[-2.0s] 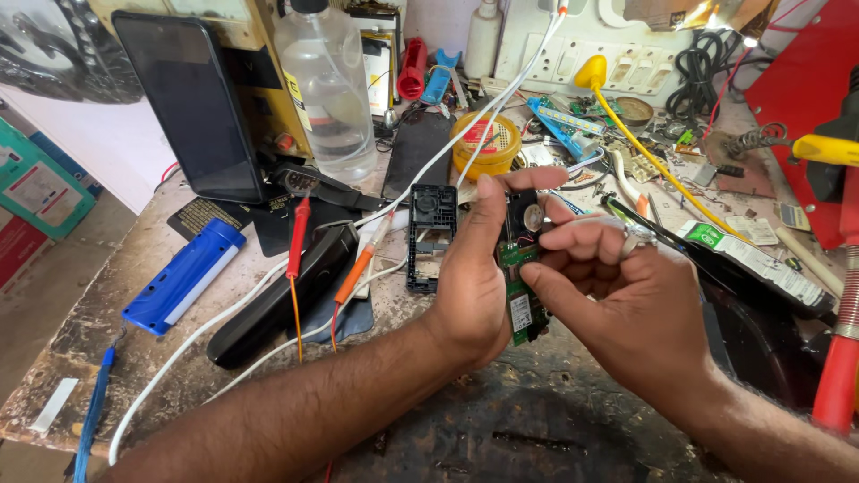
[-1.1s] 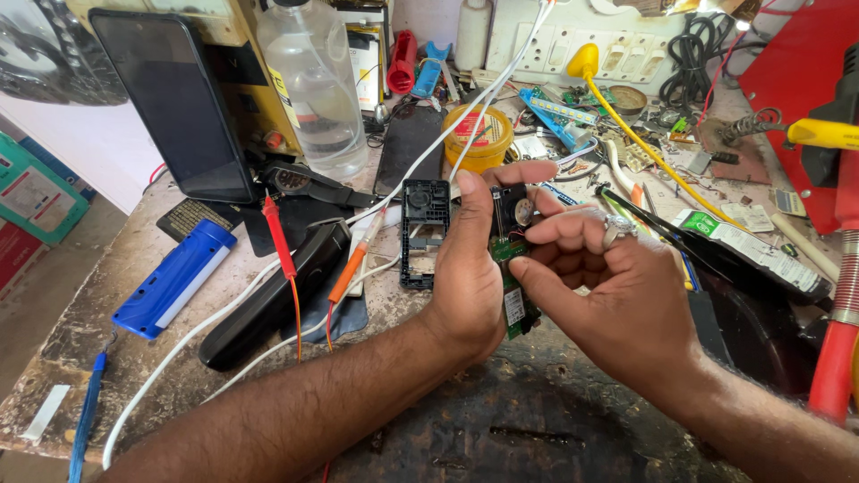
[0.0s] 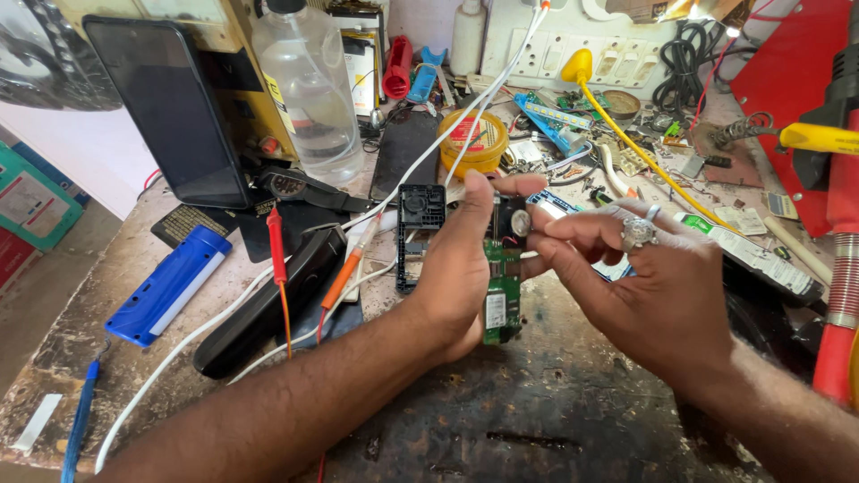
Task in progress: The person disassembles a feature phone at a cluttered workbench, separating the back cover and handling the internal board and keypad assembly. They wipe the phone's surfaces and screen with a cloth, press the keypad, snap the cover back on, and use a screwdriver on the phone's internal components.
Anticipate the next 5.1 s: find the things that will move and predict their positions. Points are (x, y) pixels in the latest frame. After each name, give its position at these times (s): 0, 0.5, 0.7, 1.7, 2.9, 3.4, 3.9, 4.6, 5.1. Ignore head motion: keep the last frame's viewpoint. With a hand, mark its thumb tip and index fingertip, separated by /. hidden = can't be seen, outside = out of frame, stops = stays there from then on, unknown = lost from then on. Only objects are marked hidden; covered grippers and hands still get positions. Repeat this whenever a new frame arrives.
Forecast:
phone circuit board with screen and keypad: (503, 271) (512, 290) (509, 293) (504, 317) (520, 251) (564, 195) (556, 224) (564, 213) (567, 205)
black plastic phone housing: (420, 236) (420, 236) (420, 236) (420, 236) (420, 236) (436, 217) (536, 192) (546, 197) (557, 197)
left hand: (466, 177)/(536, 186) (504, 195)/(567, 223) (514, 203)/(552, 227) (538, 300)/(554, 250) (480, 165)/(471, 179) (448, 259)/(401, 181) (504, 268)/(511, 157) (516, 254)/(508, 111) (533, 249)/(515, 112)
right hand: (550, 244)/(553, 230) (548, 264)/(545, 234) (553, 273)/(552, 233) (573, 310)/(559, 292) (575, 300)/(599, 280) (612, 244)/(678, 264) (615, 269)/(679, 270) (615, 250)/(637, 234) (619, 246)/(678, 271)

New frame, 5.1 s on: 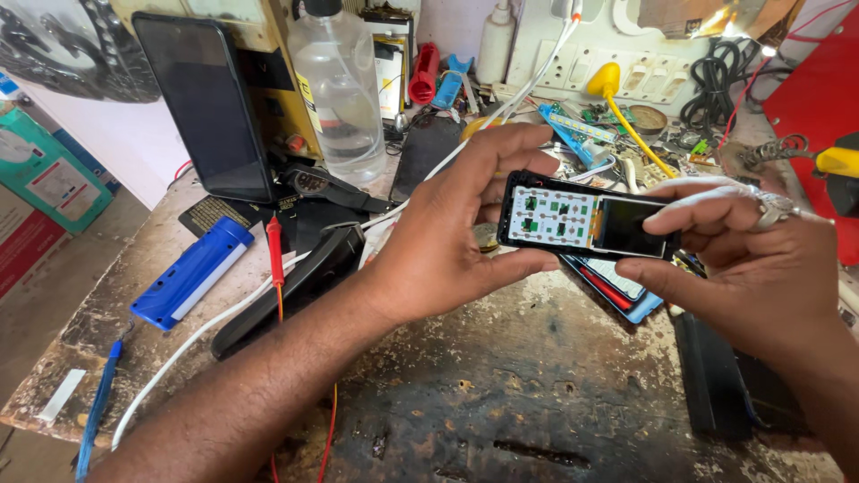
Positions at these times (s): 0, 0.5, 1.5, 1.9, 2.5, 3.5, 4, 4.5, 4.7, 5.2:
phone circuit board with screen and keypad: (591, 223) (590, 216) (605, 201) (591, 206) (583, 219) (583, 226) (602, 294) (583, 286) (569, 270) (577, 274)
black plastic phone housing: (584, 216) (587, 208) (603, 196) (592, 193) (583, 210) (583, 220) (612, 282) (588, 284) (576, 269) (583, 270)
left hand: (555, 265)/(545, 130) (552, 247)/(546, 137) (550, 231)/(545, 130) (546, 216)/(541, 136) (545, 216)/(539, 167) (544, 221)/(554, 183) (582, 286)/(603, 250) (582, 277)/(595, 236) (574, 267)/(589, 219) (567, 275)/(574, 195)
right hand: (642, 267)/(702, 296) (635, 266)/(651, 235) (641, 249)/(663, 231) (628, 258)/(649, 226) (610, 271)/(631, 236) (604, 278)/(639, 207) (606, 281)/(594, 244) (603, 286)/(578, 246) (601, 296)/(579, 239) (623, 290)/(581, 241)

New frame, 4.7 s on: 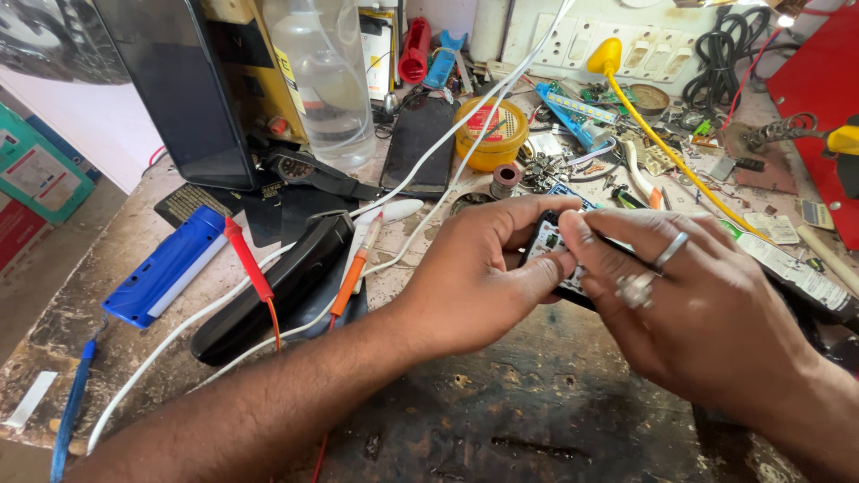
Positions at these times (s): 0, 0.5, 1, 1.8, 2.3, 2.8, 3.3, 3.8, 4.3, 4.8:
phone circuit board with screen and keypad: (564, 263) (573, 268) (555, 193) (562, 221) (562, 233) (557, 238) (544, 237) (556, 235) (561, 246) (558, 246)
black plastic phone housing: (572, 263) (578, 265) (557, 192) (558, 215) (560, 224) (554, 225) (546, 218) (557, 220) (563, 223) (561, 227)
left hand: (569, 260)/(585, 210) (562, 268)/(570, 186) (516, 200)/(514, 163) (558, 262)/(555, 219) (567, 282)/(559, 235) (549, 275)/(544, 227) (539, 276)/(533, 230) (555, 272)/(556, 230) (560, 287)/(568, 224) (542, 280)/(555, 230)
right hand: (597, 289)/(575, 232) (619, 284)/(577, 234) (633, 245)/(655, 151) (612, 257)/(632, 169) (620, 257)/(628, 201) (593, 275)/(610, 185) (596, 291)/(607, 262) (618, 257)/(636, 219) (649, 215)/(655, 190) (614, 248)/(627, 217)

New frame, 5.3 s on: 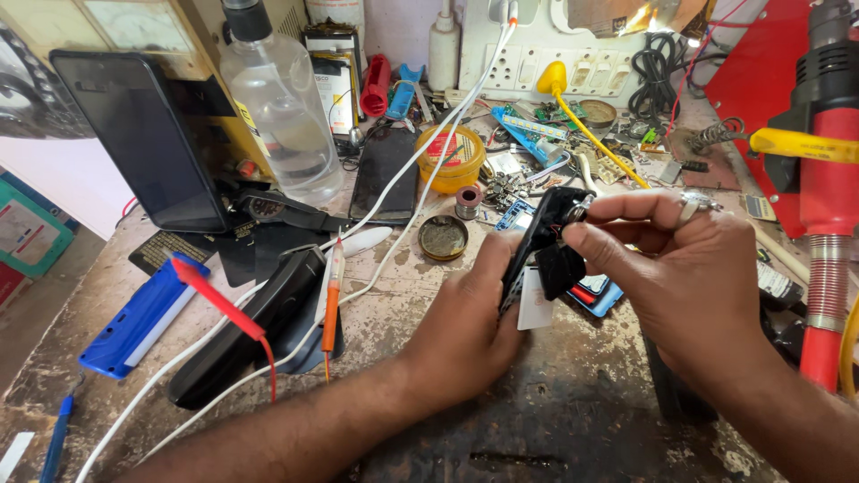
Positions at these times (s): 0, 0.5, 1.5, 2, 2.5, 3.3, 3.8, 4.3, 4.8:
phone circuit board with screen and keypad: (540, 262) (531, 266) (540, 266) (536, 270) (530, 279) (541, 288) (533, 281) stops
black plastic phone housing: (536, 246) (526, 247) (533, 253) (534, 251) (533, 259) (538, 271) stops
left hand: (525, 300)/(530, 241) (534, 307)/(538, 250) (531, 308)/(537, 252) (511, 305)/(525, 231) (504, 305)/(529, 238) (545, 343)/(563, 271) (536, 330)/(553, 282) (517, 327)/(544, 262) (516, 326)/(545, 264)
right hand: (581, 242)/(591, 220) (581, 235)/(577, 208) (584, 241)/(589, 219) (573, 241)/(584, 220) (575, 261)/(576, 240) (580, 245)/(571, 199) (595, 239)/(569, 202) (620, 226)/(584, 213) (608, 226)/(581, 212)

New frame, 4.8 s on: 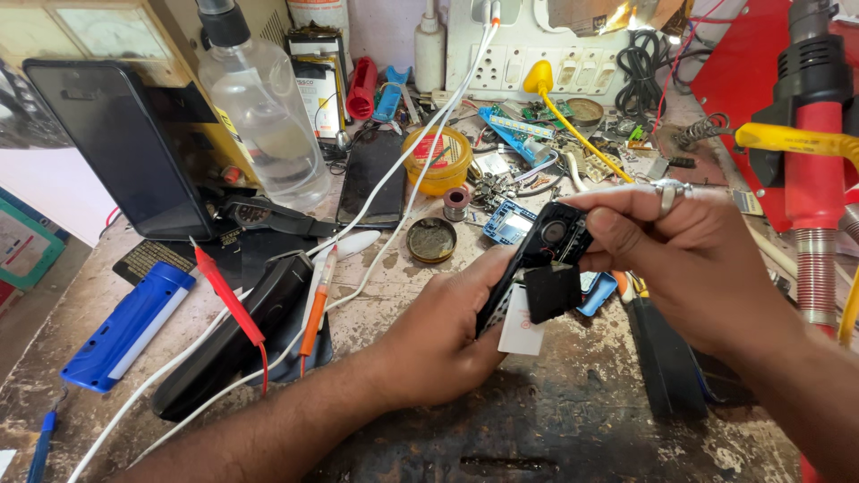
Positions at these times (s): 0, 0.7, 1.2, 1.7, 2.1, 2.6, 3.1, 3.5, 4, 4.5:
phone circuit board with screen and keypad: (532, 278) (528, 278) (529, 275) (502, 246) (512, 255) (523, 271) (525, 279) (528, 278) (531, 267) (544, 269)
black plastic phone housing: (530, 263) (527, 265) (528, 263) (501, 233) (511, 245) (526, 267) (529, 279) (532, 278) (532, 258) (545, 253)
left hand: (512, 324)/(540, 261) (526, 333)/(545, 286) (523, 329)/(544, 285) (513, 302)/(528, 228) (508, 306)/(526, 245) (524, 319)/(544, 250) (522, 321)/(537, 248) (523, 325)/(543, 252) (524, 313)/(546, 242) (517, 290)/(551, 262)
right hand: (600, 221)/(573, 208) (576, 262)/(562, 219) (576, 258)/(562, 217) (580, 269)/(564, 225) (574, 260)/(571, 223) (585, 239)/(592, 195) (561, 265)/(545, 211) (561, 266)/(539, 219) (560, 265)/(549, 233) (565, 265)/(563, 232)

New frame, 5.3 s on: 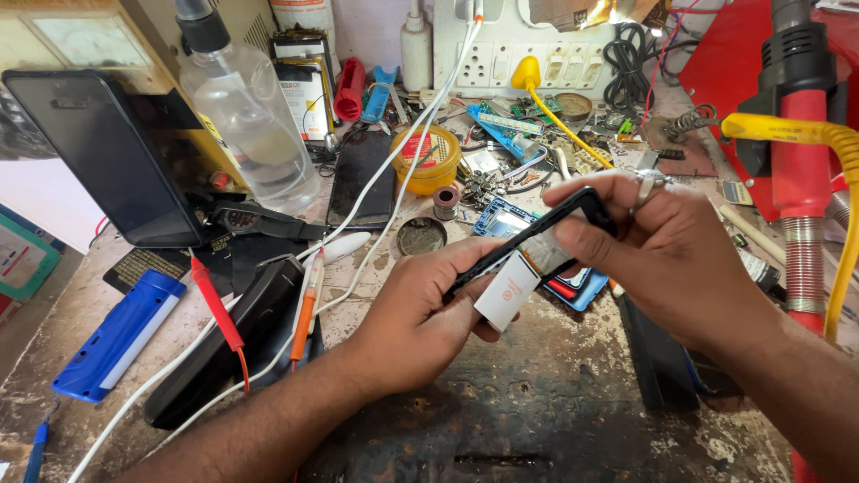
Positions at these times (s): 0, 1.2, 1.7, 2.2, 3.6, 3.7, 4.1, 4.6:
phone circuit board with screen and keypad: (529, 262) (528, 270) (519, 259) (524, 260) (505, 243) (506, 245) (524, 268) (507, 249)
black plastic phone housing: (530, 247) (531, 257) (518, 246) (525, 249) (507, 239) (507, 241) (524, 254) (506, 245)
left hand: (496, 285)/(527, 258) (481, 300)/(522, 262) (485, 276)/(517, 260) (491, 289)/(524, 259) (473, 277)/(501, 233) (474, 279)/(501, 235) (499, 296)/(520, 260) (483, 275)/(503, 243)
right hand: (568, 234)/(550, 210) (561, 249)/(538, 240) (579, 219)/(542, 195) (574, 215)/(545, 208) (580, 213)/(543, 191) (578, 215)/(543, 193) (540, 252)/(539, 230) (568, 207)/(540, 178)

